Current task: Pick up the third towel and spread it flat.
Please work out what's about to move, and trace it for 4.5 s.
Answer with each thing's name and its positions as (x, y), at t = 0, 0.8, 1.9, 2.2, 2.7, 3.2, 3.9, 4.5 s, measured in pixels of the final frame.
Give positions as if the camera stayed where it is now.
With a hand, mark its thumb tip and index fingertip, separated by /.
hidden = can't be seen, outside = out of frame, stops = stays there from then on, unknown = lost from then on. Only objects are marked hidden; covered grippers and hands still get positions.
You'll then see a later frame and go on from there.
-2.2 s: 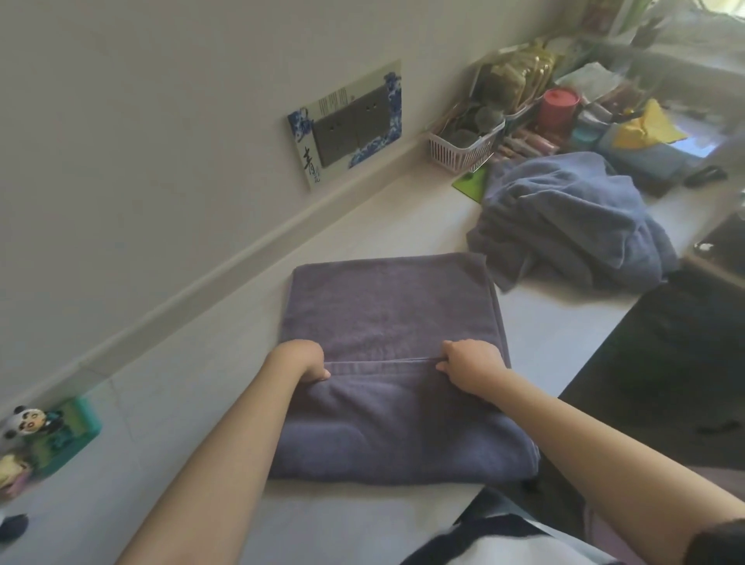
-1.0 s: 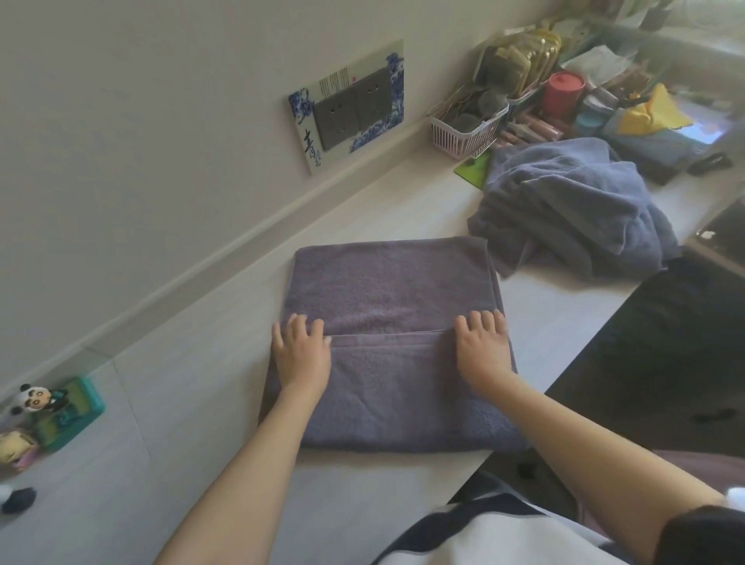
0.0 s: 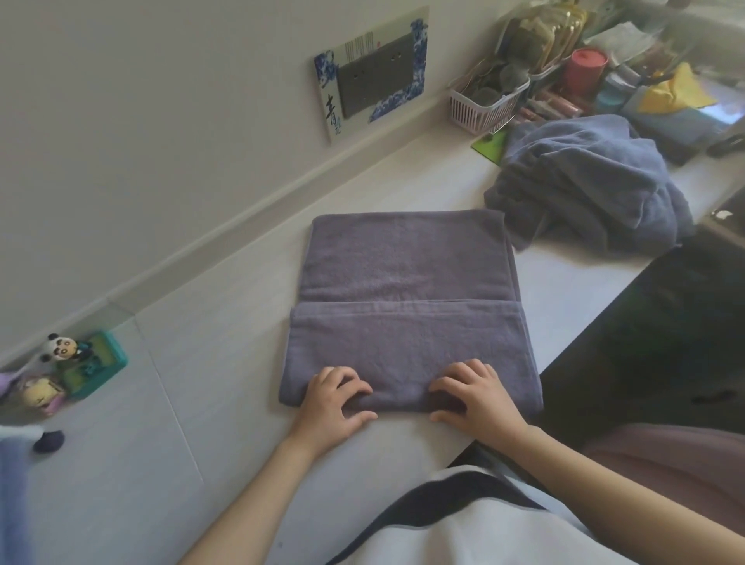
gray-purple towel: (410, 315) (401, 368) (393, 324) (394, 326) (399, 322) (404, 322) (444, 301) (472, 289)
left hand: (376, 411)/(368, 392) (371, 409)/(363, 414) (373, 319)/(360, 296) (350, 327)/(334, 309) (306, 335)/(292, 350) (315, 331)/(293, 337) (428, 266)/(396, 244) (535, 275)/(525, 266)
right hand: (427, 409)/(433, 392) (441, 399)/(445, 401) (397, 310)/(398, 292) (416, 307)/(421, 275) (381, 313)/(385, 292) (384, 314)/(386, 296) (489, 262)/(475, 264) (514, 245)/(498, 269)

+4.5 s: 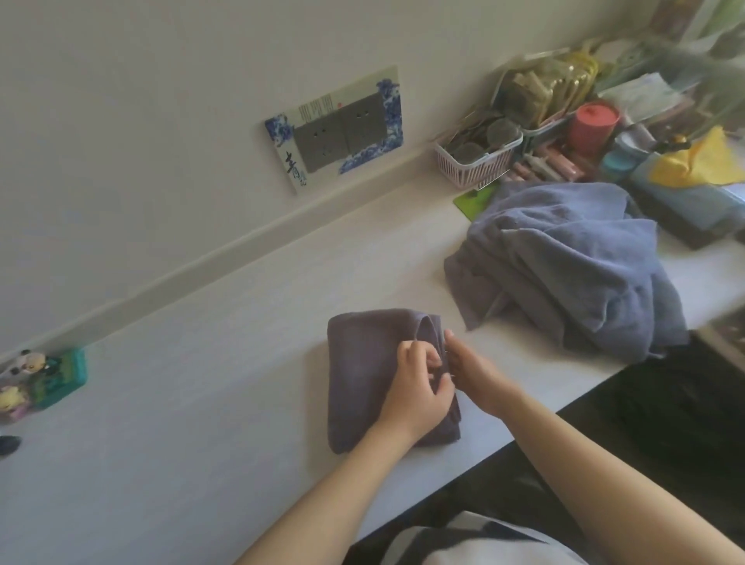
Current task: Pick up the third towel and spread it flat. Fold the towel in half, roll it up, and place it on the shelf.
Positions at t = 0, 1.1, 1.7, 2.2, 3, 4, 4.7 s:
gray-purple towel: (382, 375) (386, 381) (223, 422) outside outside outside outside
left hand: (449, 373)/(439, 362) (361, 370)/(331, 348) (184, 437)/(197, 429) outside outside outside (288, 270)/(297, 263)
right hand: (442, 331)/(423, 354) (414, 376)/(421, 332) (240, 397)/(264, 377) outside outside outside (334, 261)/(323, 250)

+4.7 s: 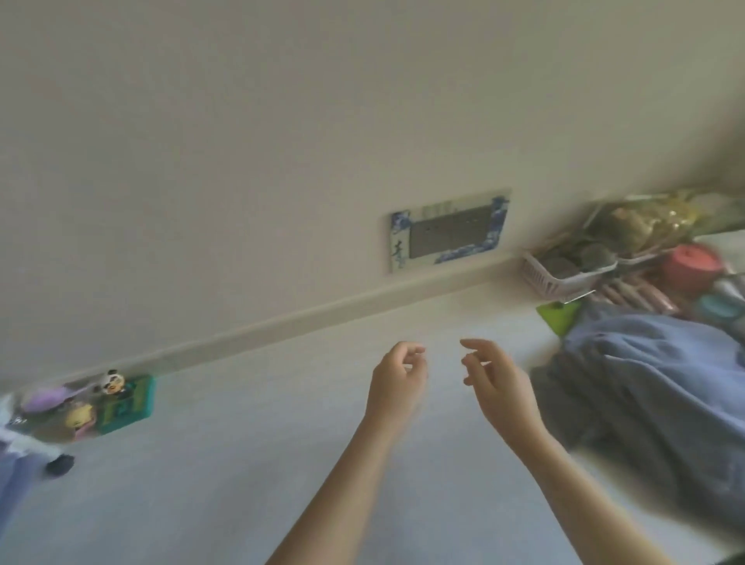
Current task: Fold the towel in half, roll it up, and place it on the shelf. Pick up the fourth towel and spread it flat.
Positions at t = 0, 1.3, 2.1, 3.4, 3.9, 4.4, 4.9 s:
gray-purple towel: (658, 402) (707, 383) (353, 485) (329, 548) outside outside (86, 537)
left hand: (420, 355)/(429, 350) (527, 332)/(527, 337) (107, 514)/(118, 540) (58, 521)/(76, 523) outside outside (121, 467)/(120, 454)
right hand: (468, 357)/(457, 344) (604, 369)/(601, 379) (279, 467)/(286, 443) (285, 451)/(299, 436) (251, 366)/(209, 347) (235, 358)/(209, 347) (242, 418)/(236, 395)

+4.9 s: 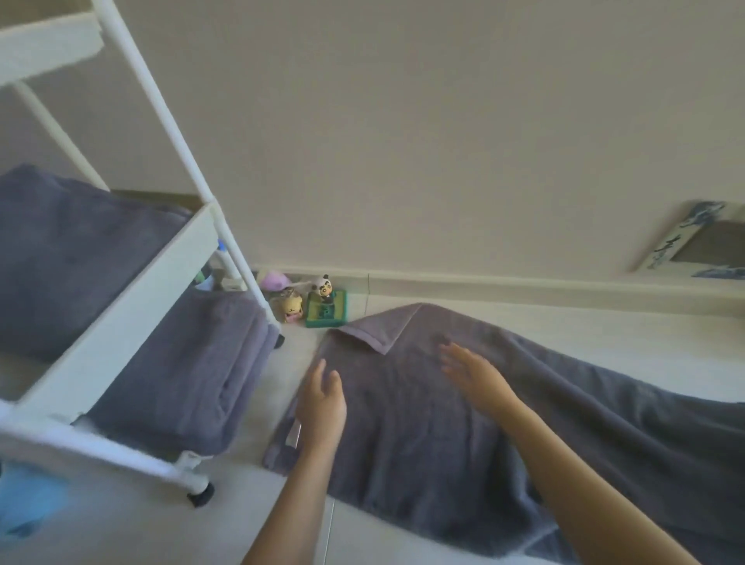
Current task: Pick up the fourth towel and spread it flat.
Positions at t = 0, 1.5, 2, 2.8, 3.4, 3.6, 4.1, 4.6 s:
gray-purple towel: (536, 437) (536, 437) (528, 493) (561, 534) outside outside outside outside
left hand: (330, 370)/(323, 358) (345, 367)/(308, 345) (366, 427)/(354, 394) (473, 501)/(458, 452) (593, 510)/(558, 461) (719, 510)/(679, 453) (739, 455)/(699, 422) outside
right hand: (440, 368)/(434, 343) (432, 480)/(441, 460) (460, 454)/(468, 441) (527, 530)/(543, 487) outside outside outside outside

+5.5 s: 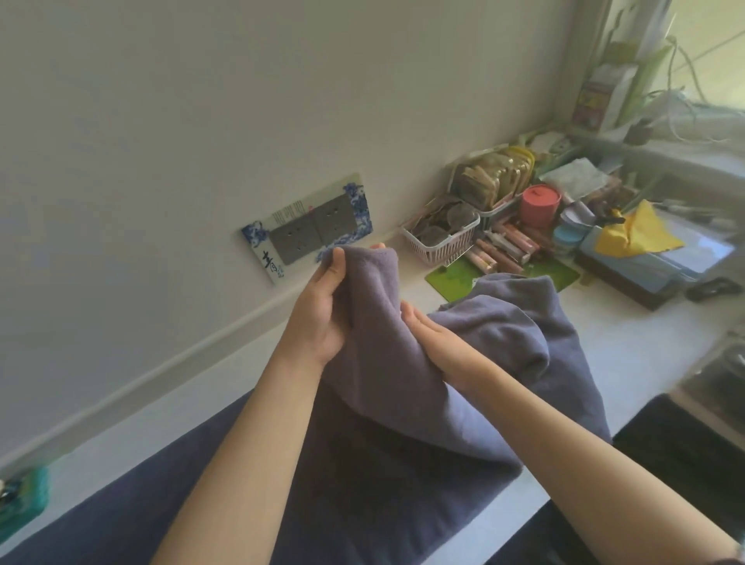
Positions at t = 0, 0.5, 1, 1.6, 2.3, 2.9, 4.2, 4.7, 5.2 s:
gray-purple towel: (361, 448) (416, 393) (449, 413) (472, 377) (470, 354) (204, 534) outside outside outside
left hand: (341, 250)/(374, 251) (388, 226)/(402, 233) (462, 289)/(468, 285) (459, 205)/(455, 203) (453, 165)/(450, 170) (80, 346)/(126, 350) (58, 539)/(66, 524) (29, 513)/(41, 517) outside
right hand: (398, 308)/(382, 309) (491, 230)/(497, 238) (497, 320)/(505, 307) (571, 288)/(573, 305) (601, 212)/(599, 246) (104, 447)/(169, 443) (100, 477)/(121, 469) (78, 513)/(122, 497) (127, 489)/(169, 460)

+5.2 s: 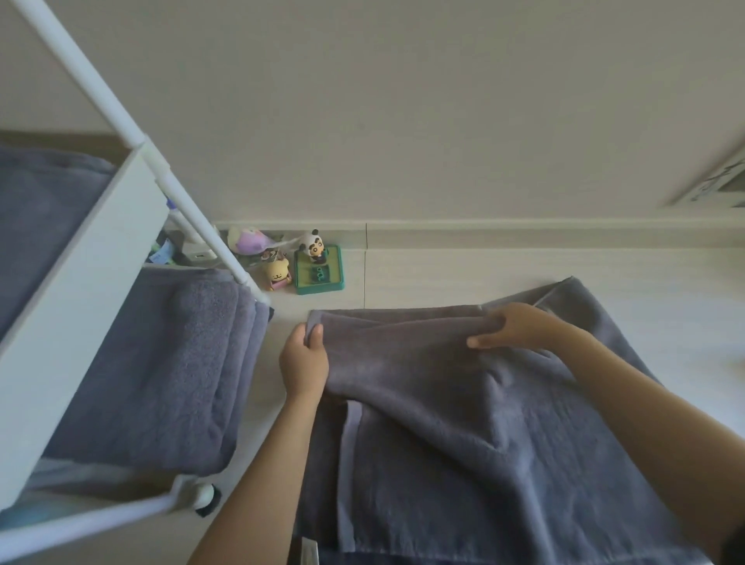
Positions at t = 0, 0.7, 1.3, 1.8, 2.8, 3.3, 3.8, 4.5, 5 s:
gray-purple towel: (489, 437) (487, 423) (482, 414) (474, 408) (477, 423) (499, 426) (519, 420) (528, 422) (545, 428)
left hand: (314, 325)/(318, 343) (305, 319)/(309, 337) (301, 320)/(306, 339) (302, 323)/(308, 342) (420, 345)/(401, 308) (503, 333)/(467, 312) (537, 331)/(490, 312) (540, 357)/(512, 332) (423, 422)/(391, 415)
right hand: (465, 335)/(482, 327) (508, 298)/(523, 296) (488, 306)/(488, 302) (488, 303)/(499, 309) (509, 318)/(537, 326) (569, 323)/(602, 341) (619, 300)/(636, 313) (624, 345)/(607, 327) (578, 404)/(561, 388)

